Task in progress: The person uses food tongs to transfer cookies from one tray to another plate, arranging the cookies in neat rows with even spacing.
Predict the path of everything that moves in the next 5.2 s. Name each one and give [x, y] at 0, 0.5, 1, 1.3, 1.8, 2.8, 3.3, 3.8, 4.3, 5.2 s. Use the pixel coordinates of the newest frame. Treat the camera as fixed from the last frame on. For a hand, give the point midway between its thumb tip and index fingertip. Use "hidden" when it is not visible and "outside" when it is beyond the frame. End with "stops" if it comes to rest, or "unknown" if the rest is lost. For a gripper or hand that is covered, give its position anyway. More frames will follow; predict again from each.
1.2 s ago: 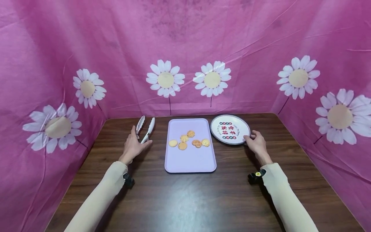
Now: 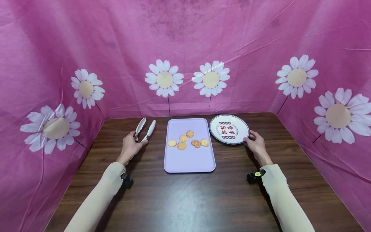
white food tongs: [140, 140] [138, 140] [140, 139] [143, 139] [147, 138] [167, 138] [171, 138] stops
left hand: [144, 137] [142, 137] [146, 136] [149, 136] [153, 136] [173, 136] [178, 137] stops

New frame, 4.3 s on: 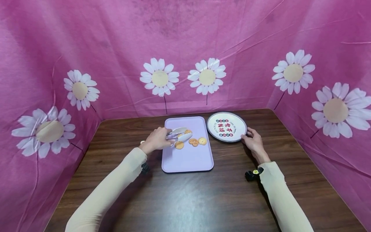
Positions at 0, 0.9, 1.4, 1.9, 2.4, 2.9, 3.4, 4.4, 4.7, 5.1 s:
white food tongs: [169, 137] [169, 137] [176, 132] [185, 128] [197, 125] [208, 124] [214, 124] stops
round golden-brown cookie: [188, 132] [188, 130] [194, 126] [203, 124] [215, 121] [224, 121] [229, 121] stops
left hand: [176, 138] [176, 137] [182, 132] [192, 129] [204, 125] [213, 125] [218, 128] [223, 127] stops

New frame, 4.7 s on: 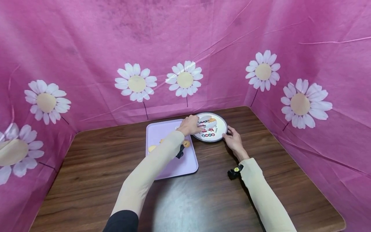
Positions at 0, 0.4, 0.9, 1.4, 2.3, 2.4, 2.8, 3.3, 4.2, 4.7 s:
white food tongs: [198, 125] [196, 124] [190, 122] [181, 123] [162, 136] [161, 137] [161, 142] [162, 145] stops
left hand: [204, 127] [203, 127] [198, 124] [188, 122] [171, 135] [170, 136] [170, 142] [171, 145] stops

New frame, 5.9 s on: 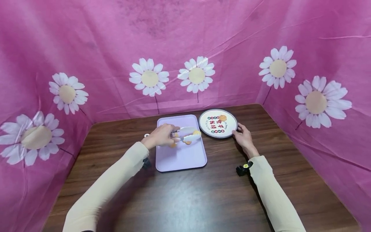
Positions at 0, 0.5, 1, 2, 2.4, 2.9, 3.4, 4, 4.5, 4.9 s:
white food tongs: [175, 135] [180, 128] [189, 125] [198, 119] [200, 119] [200, 119] [199, 119] [189, 116] [178, 119] [169, 126]
round pale yellow cookie: [197, 133] [201, 126] [209, 122] [213, 119] stops
left hand: [182, 135] [188, 128] [198, 126] [202, 124] [204, 123] [204, 123] [204, 123] [197, 117] [188, 121] [179, 128]

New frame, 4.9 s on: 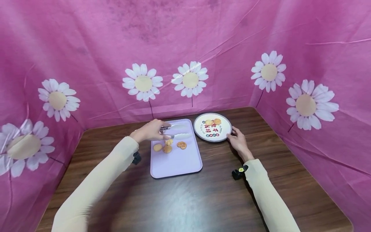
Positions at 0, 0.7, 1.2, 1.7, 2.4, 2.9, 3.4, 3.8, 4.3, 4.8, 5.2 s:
white food tongs: [163, 131] [158, 139] [160, 141] stops
left hand: [173, 133] [165, 141] [168, 142] stops

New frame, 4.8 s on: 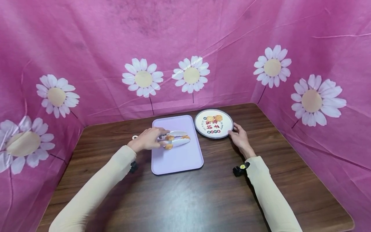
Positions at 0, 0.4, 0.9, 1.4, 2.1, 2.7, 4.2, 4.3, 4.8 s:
white food tongs: [163, 138] [163, 139] [163, 139] [163, 138] [165, 134] [175, 125] [187, 118] stops
heart-shaped brown cookie: [185, 137] [185, 137] [185, 137] [185, 137] [187, 132] [197, 123] [201, 118] stops
left hand: [170, 138] [170, 139] [170, 138] [170, 139] [172, 133] [184, 124] [191, 121] stops

